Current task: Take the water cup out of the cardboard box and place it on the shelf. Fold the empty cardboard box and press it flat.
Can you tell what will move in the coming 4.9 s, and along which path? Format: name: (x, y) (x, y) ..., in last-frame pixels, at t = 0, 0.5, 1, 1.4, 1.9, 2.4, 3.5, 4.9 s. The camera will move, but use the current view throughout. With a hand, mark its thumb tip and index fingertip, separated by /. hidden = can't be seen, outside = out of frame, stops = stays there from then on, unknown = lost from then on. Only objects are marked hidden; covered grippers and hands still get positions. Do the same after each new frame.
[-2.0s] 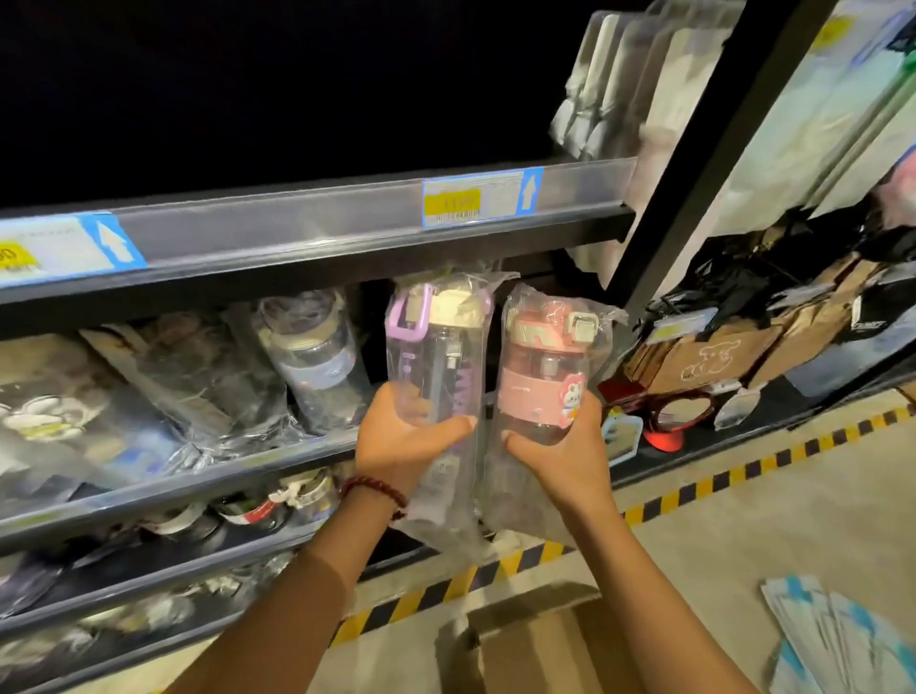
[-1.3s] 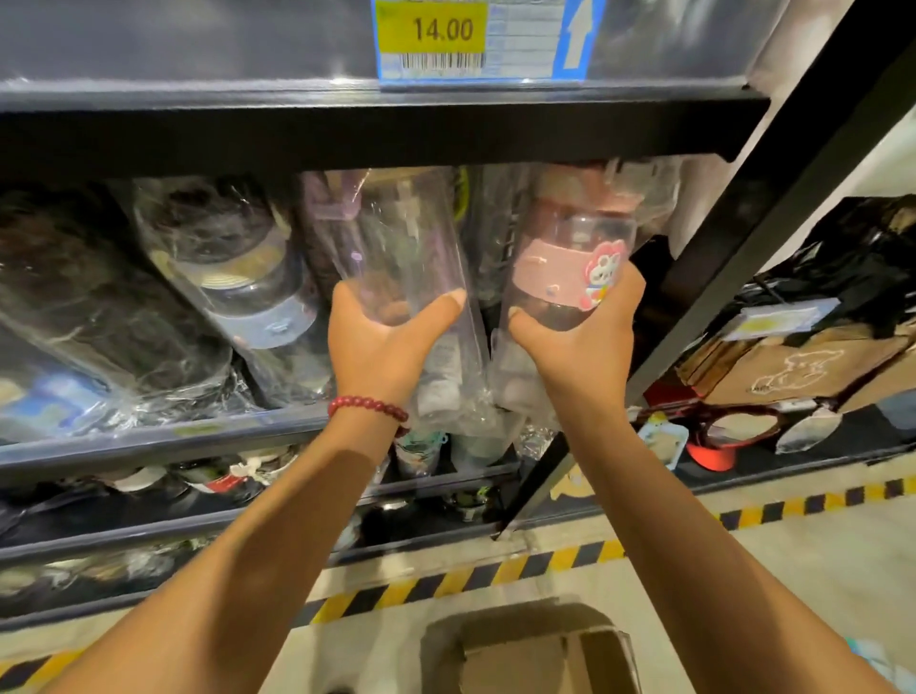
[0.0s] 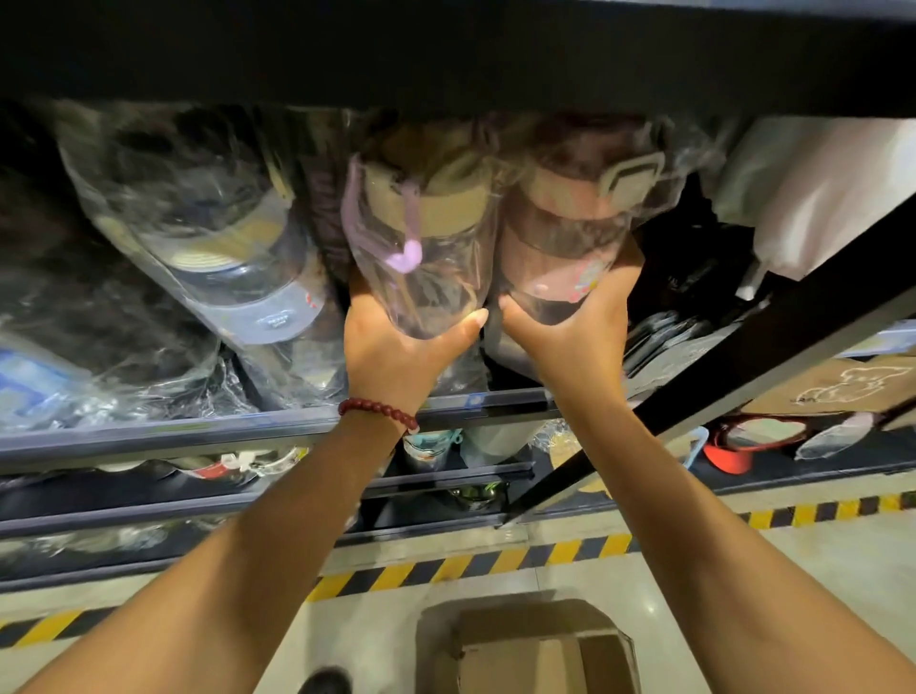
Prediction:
clear bottle with cream lid and purple handle: (426, 250) (441, 251) (440, 244) (431, 246) (429, 282) (429, 282) hidden hidden
pink bottle with cartoon sticker: (561, 246) (585, 263) (581, 258) (575, 254) (571, 282) (571, 282) hidden hidden
left hand: (482, 308)/(402, 290) (490, 319)/(414, 318) (472, 334)/(403, 320) (473, 332)/(404, 313) (457, 389)/(357, 300) outside unknown
right hand: (504, 302)/(577, 272) (519, 326)/(611, 255) (510, 341)/(579, 282) (505, 340)/(583, 266) (530, 378)/(605, 295) outside unknown

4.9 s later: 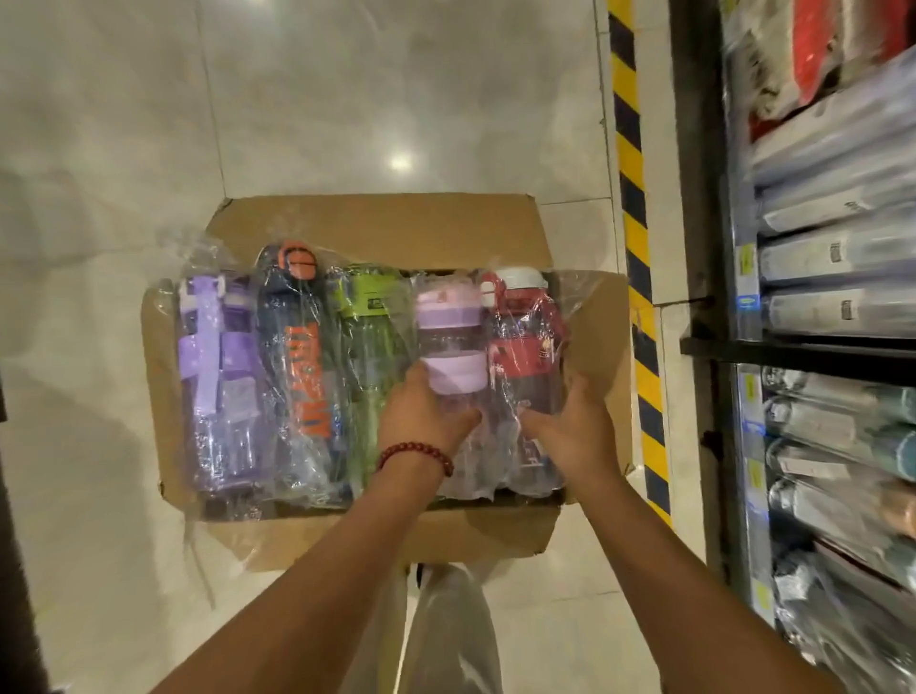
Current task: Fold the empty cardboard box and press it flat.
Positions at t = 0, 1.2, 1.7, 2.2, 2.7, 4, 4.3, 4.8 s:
pink bottle with lilac bands: (455, 379) (510, 306) hidden hidden hidden hidden hidden hidden
clear bottle with red band and red-white lid: (524, 376) (749, 342) hidden hidden hidden hidden hidden hidden
left hand: (481, 410)/(447, 373) (526, 359)/(468, 268) unknown
right hand: (517, 407)/(553, 379) (586, 364)/(639, 310) unknown

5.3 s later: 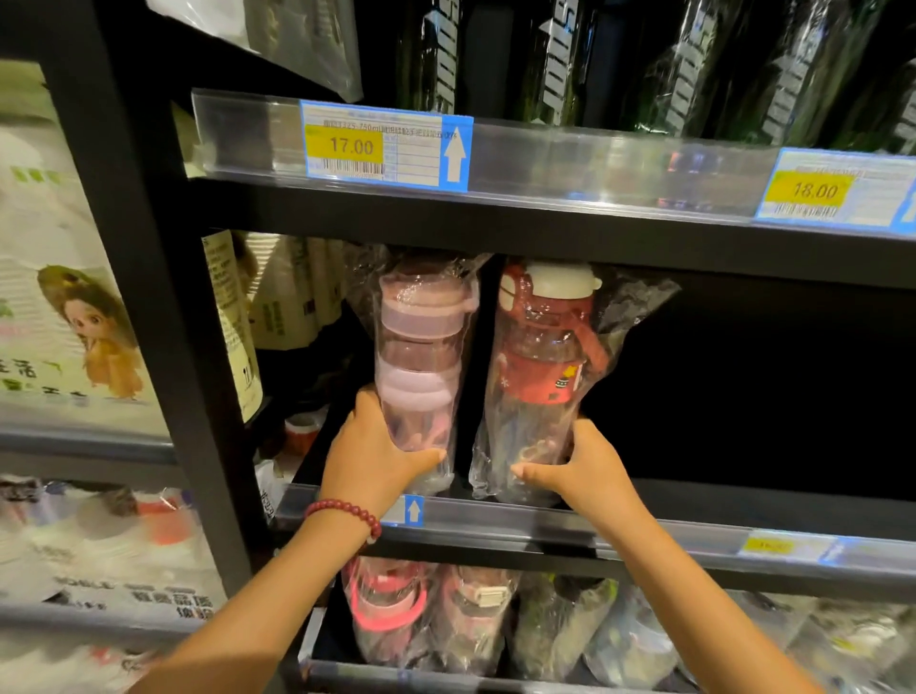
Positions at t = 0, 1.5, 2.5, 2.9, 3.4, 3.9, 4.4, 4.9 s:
pink bottle with lilac bands: (419, 379) (390, 327) hidden hidden hidden hidden hidden hidden
clear bottle with red band and red-white lid: (535, 382) (471, 332) hidden hidden hidden hidden hidden hidden
left hand: (445, 448)/(392, 406) (396, 400)/(365, 378) outside unknown
right hand: (509, 464)/(537, 439) (464, 401)/(489, 377) outside outside unknown

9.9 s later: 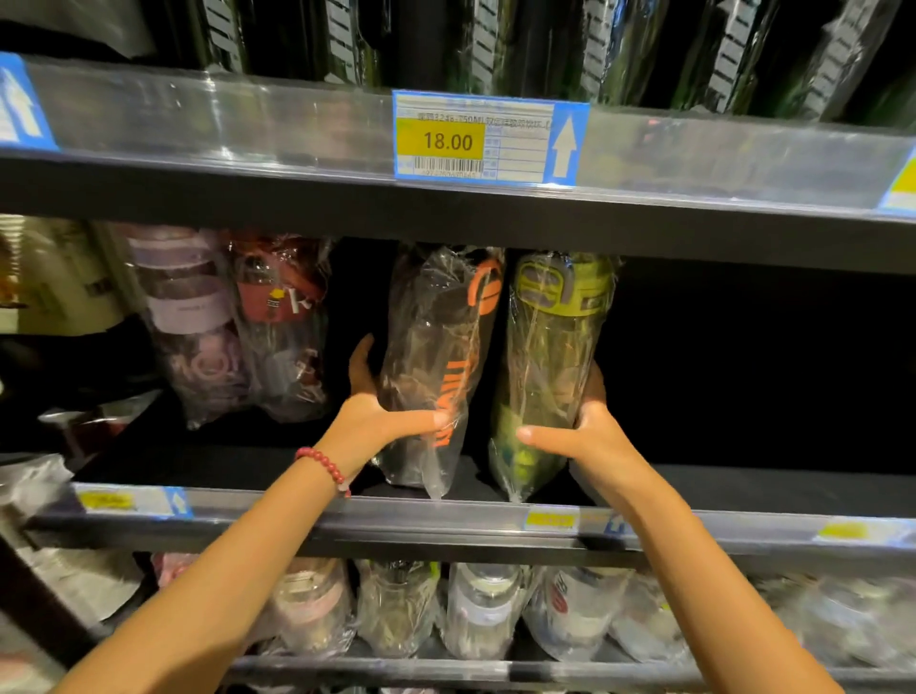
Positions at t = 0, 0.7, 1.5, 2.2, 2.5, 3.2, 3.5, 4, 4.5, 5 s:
gray bottle with orange lettering: (434, 365) (420, 363) (395, 331) (395, 316) (391, 309) hidden hidden hidden hidden hidden
lime green bottle with gray lettering: (550, 372) (539, 367) (507, 338) (491, 323) (490, 316) hidden hidden hidden hidden hidden
left hand: (450, 422)/(380, 343) (459, 442)/(395, 405) (357, 449)/(367, 486) (418, 380)/(363, 335) (354, 434)/(348, 427) outside outside unknown
right hand: (504, 436)/(540, 373) (494, 440)/(556, 395) (478, 418)/(524, 374) (466, 396)/(514, 342) (492, 401)/(515, 366) outside outside unknown

